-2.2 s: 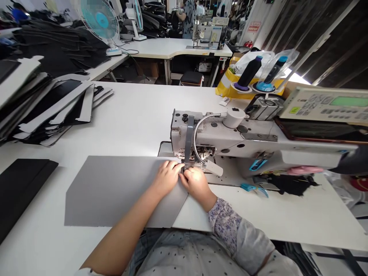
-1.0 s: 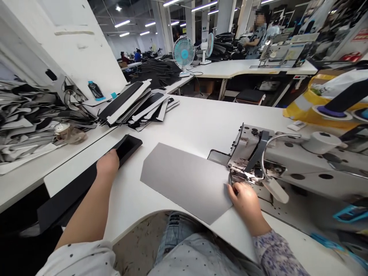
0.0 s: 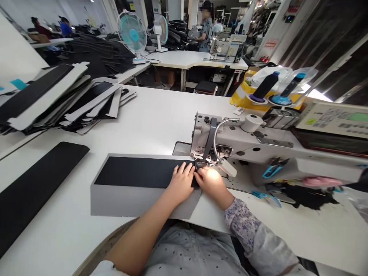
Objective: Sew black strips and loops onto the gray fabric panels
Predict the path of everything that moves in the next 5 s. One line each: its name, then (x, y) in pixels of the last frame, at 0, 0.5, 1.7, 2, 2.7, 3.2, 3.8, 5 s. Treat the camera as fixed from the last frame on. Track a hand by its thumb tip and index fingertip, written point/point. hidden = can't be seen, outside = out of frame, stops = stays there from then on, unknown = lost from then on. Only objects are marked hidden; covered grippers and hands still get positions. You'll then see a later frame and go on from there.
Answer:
gray fabric panel: (145, 192) (156, 190) (146, 178) (149, 170) (154, 156) (151, 159) (143, 194) (151, 171)
wide black fabric strip: (145, 172) (154, 173) (151, 160) (154, 153) (159, 140) (156, 146) (142, 174) (153, 152)
left hand: (194, 184)/(196, 169) (110, 164)/(106, 164) (190, 170)/(196, 162) (188, 169)/(198, 166) (188, 159)/(190, 159) (185, 170)/(187, 165) (190, 170)/(195, 163) (187, 160)/(193, 162)
right hand: (196, 173)/(200, 179) (168, 215)/(162, 210) (199, 170)/(194, 167) (200, 171)/(196, 170) (199, 168)/(196, 163) (196, 165)/(199, 165) (195, 172)/(192, 166) (228, 159)/(229, 154)

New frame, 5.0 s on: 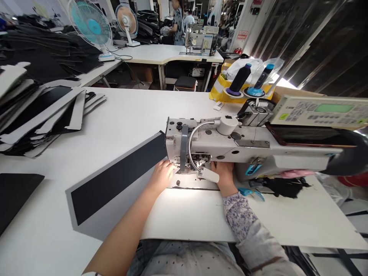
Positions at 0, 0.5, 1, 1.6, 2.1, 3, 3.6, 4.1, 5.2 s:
gray fabric panel: (128, 192) (124, 200) (140, 233) (150, 213) (151, 210) (153, 197) (160, 194) (164, 194) (164, 194)
wide black fabric strip: (122, 175) (119, 182) (124, 218) (135, 201) (137, 197) (140, 186) (146, 187) (149, 185) (149, 185)
bundle of blue and white labels: (253, 194) (253, 194) (253, 194) (253, 194) (253, 194) (253, 194) (253, 190) (236, 193) (248, 197)
small black loop: hidden hidden hidden (211, 167) (181, 170) hidden hidden hidden hidden
left hand: (170, 170)/(177, 171) (168, 172)/(171, 168) (172, 182)/(178, 175) (171, 168)/(173, 167) (174, 180)/(179, 175) (175, 172)/(176, 170) (189, 188)/(189, 183) (240, 201)/(239, 187) (250, 201)/(248, 193)
right hand: (212, 160)/(213, 155) (218, 165)/(212, 160) (219, 171)/(216, 166) (209, 173)/(207, 168) (187, 175)/(181, 173) (188, 169)/(183, 168) (257, 203)/(254, 194) (250, 199)/(247, 194) (272, 201)/(266, 199)

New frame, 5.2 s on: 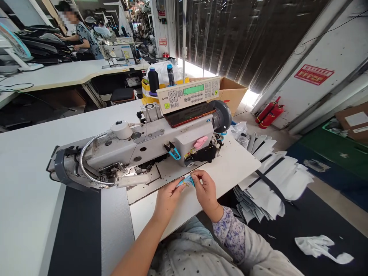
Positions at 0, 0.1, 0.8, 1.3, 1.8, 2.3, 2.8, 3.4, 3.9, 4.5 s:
gray fabric panel: (102, 230) (102, 230) (102, 230) (102, 230) (102, 230) (102, 230) (91, 240) (87, 235) (91, 220) (86, 215)
wide black fabric strip: (78, 234) (78, 234) (78, 234) (78, 234) (78, 234) (78, 234) (63, 243) (61, 240) (68, 224) (64, 221)
bundle of blue and white labels: (186, 182) (188, 181) (184, 180) (184, 182) (183, 182) (180, 170) (178, 172) stops
single white label: hidden hidden hidden hidden hidden (189, 173) (113, 207) (114, 199) hidden hidden
left hand: (183, 186)/(184, 178) (184, 184)/(185, 177) (184, 179)/(183, 180) (179, 177)/(183, 179) (180, 177)/(183, 180) (181, 175)/(179, 169) (115, 205)/(116, 210) (117, 200)/(120, 198) (114, 193)/(117, 195) (119, 205)/(124, 199)
right hand: (194, 176)/(192, 177) (196, 175)/(194, 176) (190, 178)/(191, 178) (190, 180)/(190, 179) (191, 181)/(189, 183) (198, 172)/(200, 173) (127, 206)/(123, 208) (125, 208)/(118, 204) (151, 175)/(145, 173) (152, 178)/(151, 177)

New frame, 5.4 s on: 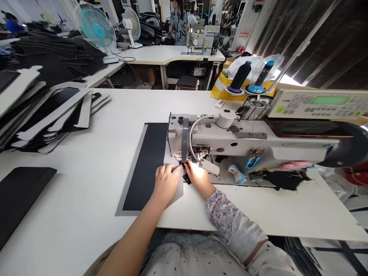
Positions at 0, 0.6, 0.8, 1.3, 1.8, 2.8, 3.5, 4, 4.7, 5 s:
gray fabric panel: (160, 165) (160, 155) (161, 150) (164, 141) (164, 147) (145, 168) (145, 168) (148, 151) (145, 148) (141, 150)
wide black fabric strip: (148, 163) (150, 152) (152, 148) (153, 137) (152, 143) (135, 174) (137, 173) (141, 154) (137, 151) (132, 154)
small black loop: (183, 164) hidden hidden hidden hidden (163, 134) stops
left hand: (177, 174)/(181, 167) (175, 164)/(175, 164) (174, 161)/(175, 162) (176, 153)/(177, 154) (171, 163)/(173, 163) (178, 176)/(182, 170) (177, 185)/(185, 179) (172, 167)/(177, 164) (172, 160)/(175, 158) (171, 160)/(172, 158)
right hand: (185, 165)/(186, 161) (186, 183)/(182, 180) (183, 181)/(179, 177) (182, 173)/(178, 166) (183, 170)/(181, 163) (184, 183)/(189, 187) (183, 185)/(185, 188) (182, 174)/(182, 170) (182, 170)/(182, 165) (182, 168)/(183, 166)

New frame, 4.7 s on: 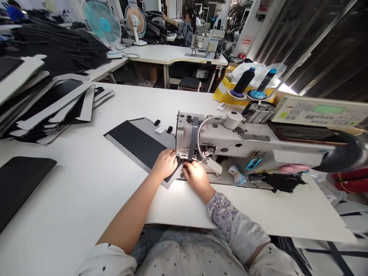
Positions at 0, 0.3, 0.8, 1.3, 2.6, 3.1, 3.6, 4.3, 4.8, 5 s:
gray fabric panel: (149, 144) (146, 145) (126, 184) (126, 177) hidden hidden hidden (128, 210) (120, 220) (121, 223)
wide black fabric strip: (143, 146) (139, 148) (123, 195) (125, 186) hidden hidden hidden (146, 201) (141, 217) (139, 219)
single white label: (160, 130) (160, 130) (160, 130) (160, 130) hidden hidden hidden (155, 242) stops
small black loop: (157, 123) (157, 123) (157, 123) (157, 123) hidden hidden hidden (135, 266) stops
small black loop: (170, 130) (170, 130) (170, 130) (170, 130) hidden hidden hidden (147, 217) stops
left hand: (175, 158)/(177, 156) (173, 157)/(175, 156) (179, 168)/(185, 164) (179, 168)/(186, 164) unknown
right hand: (184, 168)/(184, 163) (184, 166)/(185, 165) (186, 166)/(186, 168) (184, 171)/(183, 169) (265, 198)/(265, 189) unknown

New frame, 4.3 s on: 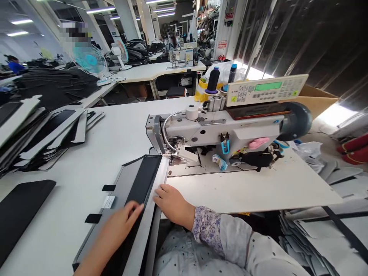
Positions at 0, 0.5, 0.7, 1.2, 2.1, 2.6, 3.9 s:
gray fabric panel: (118, 211) (112, 221) (113, 224) (119, 222) (128, 221) (131, 209) (144, 162)
wide black fabric strip: (135, 201) (132, 216) (130, 218) (134, 212) (141, 214) (144, 204) (151, 165)
long light gray strip with black backing: (147, 219) (151, 215) (152, 217) (155, 216) (157, 225) (159, 219) (166, 163)
left hand: (143, 205)/(143, 208) (163, 159)/(163, 160) (163, 161)/(163, 162) (164, 161)/(165, 161) (162, 169)/(170, 163) (169, 172)/(169, 165) (165, 174)/(169, 166)
right hand: (159, 204)/(157, 203) (156, 221)/(152, 217) (157, 223)/(159, 222) (161, 223)/(159, 220) (168, 213)/(168, 214) (170, 195)/(170, 199) (170, 199)/(168, 201)

